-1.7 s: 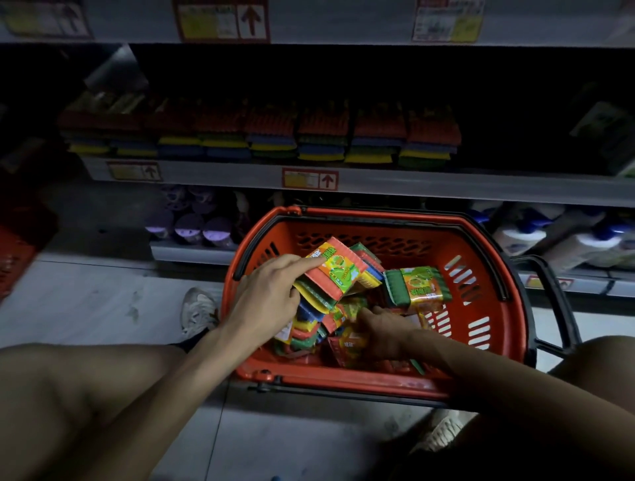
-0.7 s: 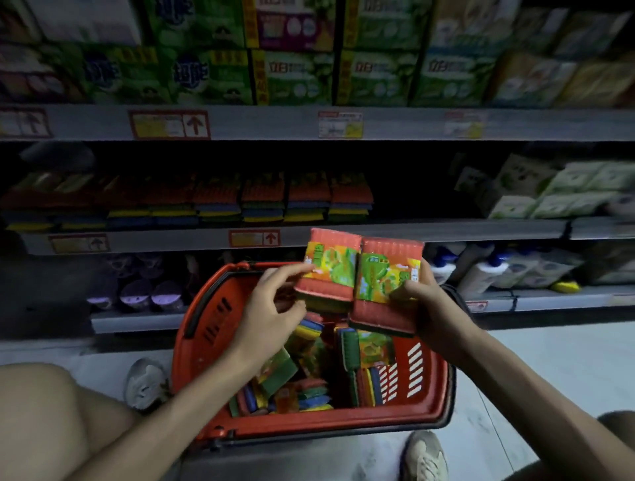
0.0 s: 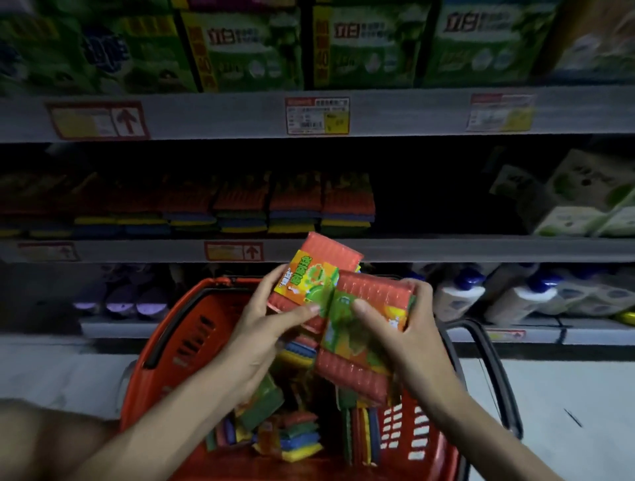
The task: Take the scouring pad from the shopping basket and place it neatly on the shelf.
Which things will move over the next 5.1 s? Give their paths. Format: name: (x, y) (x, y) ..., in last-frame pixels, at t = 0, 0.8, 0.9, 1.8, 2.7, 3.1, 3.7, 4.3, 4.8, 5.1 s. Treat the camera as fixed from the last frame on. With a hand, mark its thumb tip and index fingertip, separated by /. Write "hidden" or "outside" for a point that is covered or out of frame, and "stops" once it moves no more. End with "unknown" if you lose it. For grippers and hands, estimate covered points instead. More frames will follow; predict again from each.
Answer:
red-faced scouring pad pack: (314, 281) (308, 294) (317, 268) (440, 220) (424, 193) (422, 193) (420, 194) (427, 196) stops
red-faced scouring pad pack: (363, 334) (431, 377) (420, 373) (438, 339) (436, 291) (438, 279) (439, 282) (441, 288) (471, 291) (466, 289)
left hand: (323, 311)/(301, 267) (288, 274)/(270, 235) (301, 250)/(285, 224) (417, 236)/(389, 227) (392, 226)/(385, 217) (384, 229)/(387, 210) (380, 227)/(379, 209) (379, 241)/(381, 224) (485, 292)/(446, 261) (481, 308)/(440, 262)
right hand: (356, 310)/(388, 284) (387, 333)/(387, 260) (374, 331)/(377, 259) (443, 286)/(430, 257) (442, 248)/(444, 215) (439, 238)/(441, 215) (436, 237)/(432, 215) (439, 243)/(439, 216) (485, 236)/(453, 251) (508, 247)/(465, 259)

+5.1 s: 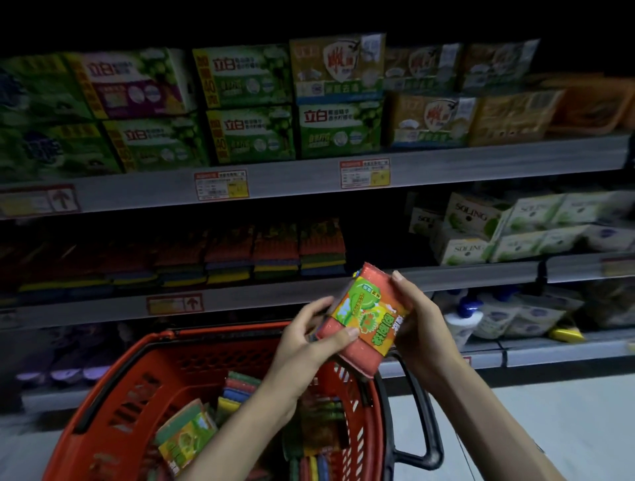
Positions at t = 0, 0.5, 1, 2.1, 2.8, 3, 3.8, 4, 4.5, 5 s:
red-faced scouring pad pack: (365, 317) (361, 300) (368, 286) (376, 232) (367, 240) (367, 241) (365, 246) stops
left hand: (362, 332)/(339, 295) (350, 279)/(329, 257) (374, 249)/(357, 232) (364, 265)/(356, 252) (363, 262)/(347, 247) (360, 262)/(350, 246) (349, 282)/(346, 263) (344, 296)/(343, 276) (245, 380)/(247, 341) outside/(144, 435)
right hand: (390, 276)/(367, 290) (397, 309)/(396, 295) (401, 305)/(402, 293) (394, 264)/(402, 244) (382, 276)/(388, 249) (382, 272)/(387, 248) (386, 280)/(392, 248) (388, 287)/(396, 249) (306, 384)/(303, 319) (283, 446)/(277, 399)

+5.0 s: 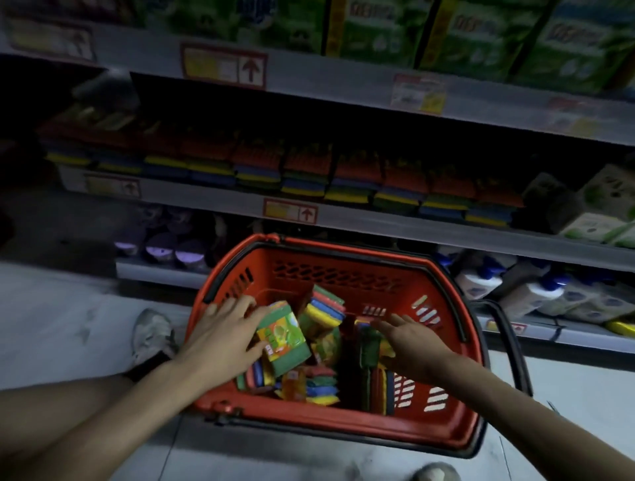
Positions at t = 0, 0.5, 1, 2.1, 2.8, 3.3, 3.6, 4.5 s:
red-faced scouring pad pack: (308, 385) (308, 385) (306, 382) (337, 308) (427, 257) (543, 216) (580, 199) (569, 190)
left hand: (260, 353)/(263, 317) (240, 347)/(245, 337) (224, 340)/(248, 332) (308, 295)/(309, 282) (436, 255)/(411, 220) (555, 227)/(530, 189) (578, 224)/(554, 198) (545, 228)/(542, 208)
right hand: (379, 356)/(371, 318) (292, 353)/(311, 350) (308, 390)/(310, 364) (352, 351)/(350, 276) (466, 290)/(467, 249) (568, 254)/(576, 230) (601, 237)/(612, 217) (582, 212)/(586, 204)

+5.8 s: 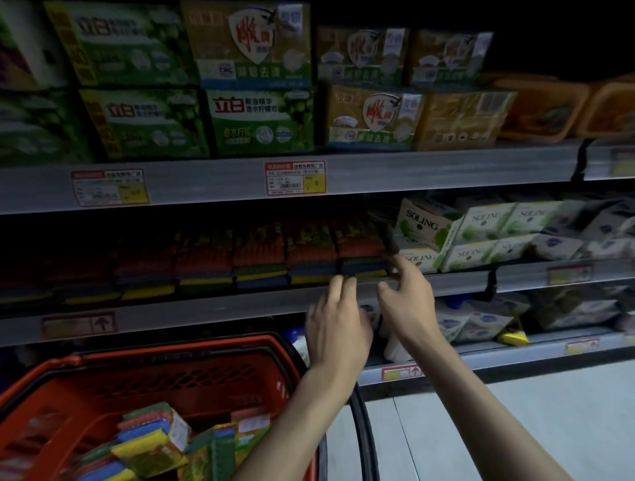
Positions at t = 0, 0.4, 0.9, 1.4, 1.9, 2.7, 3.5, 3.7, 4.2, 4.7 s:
left hand: (357, 303)/(350, 270) (359, 319)/(347, 277) (358, 312)/(349, 272) (299, 288)/(305, 293) (295, 278)/(298, 284) (302, 277)/(305, 287) (300, 281)/(304, 287) (274, 288)/(278, 293) (243, 285)/(246, 290) (243, 286)/(246, 287)
right hand: (384, 283)/(386, 255) (386, 290)/(383, 268) (384, 288)/(383, 265) (331, 290)/(328, 291) (326, 271)/(324, 277) (350, 273)/(346, 278) (366, 272)/(364, 279) (334, 281)/(333, 284) (264, 277)/(262, 285) (266, 280)/(263, 286)

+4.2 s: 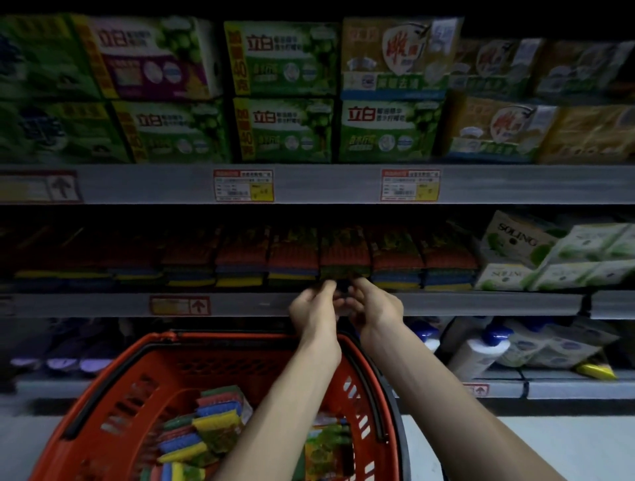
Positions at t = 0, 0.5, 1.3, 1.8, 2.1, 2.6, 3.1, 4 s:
left hand: (331, 284)/(336, 289) (331, 285)/(336, 286) (280, 286)/(280, 285) (281, 284)/(284, 284) (279, 288)/(280, 287) (245, 365)/(247, 347) (132, 476)/(146, 421) outside
right hand: (350, 278)/(347, 285) (352, 281)/(349, 287) (306, 282)/(304, 287) (307, 282)/(305, 288) (301, 288)/(300, 293) (275, 351)/(287, 335) (253, 478)/(263, 432) (246, 441)/(224, 389)

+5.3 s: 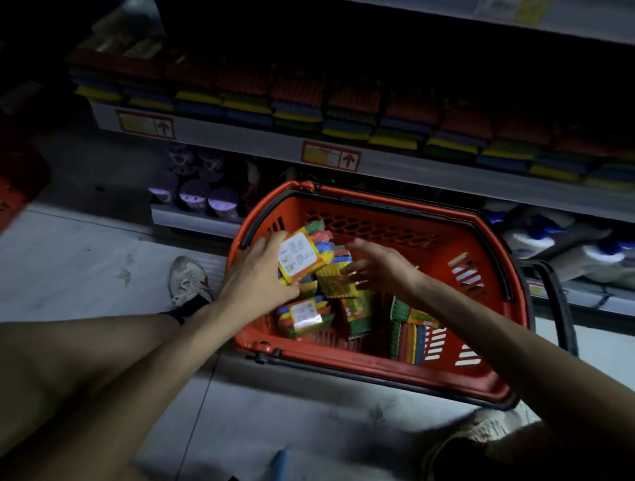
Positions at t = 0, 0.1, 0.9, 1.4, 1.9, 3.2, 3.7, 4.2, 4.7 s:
yellow-faced scouring pad pack: (303, 254) (303, 248) (307, 299) (330, 294) (390, 232) (607, 144) outside outside outside
blue-faced scouring pad pack: (409, 342) (409, 342) (389, 335) (412, 293) (468, 275) outside outside outside outside
left hand: (298, 286)/(287, 232) (302, 281)/(285, 228) (303, 317)/(310, 266) (329, 314)/(330, 267) (407, 218)/(385, 219) outside/(605, 155) outside outside outside
right hand: (352, 246)/(342, 252) (356, 277)/(354, 271) (392, 347)/(390, 314) (419, 309)/(419, 260) (485, 242)/(478, 213) outside outside outside outside

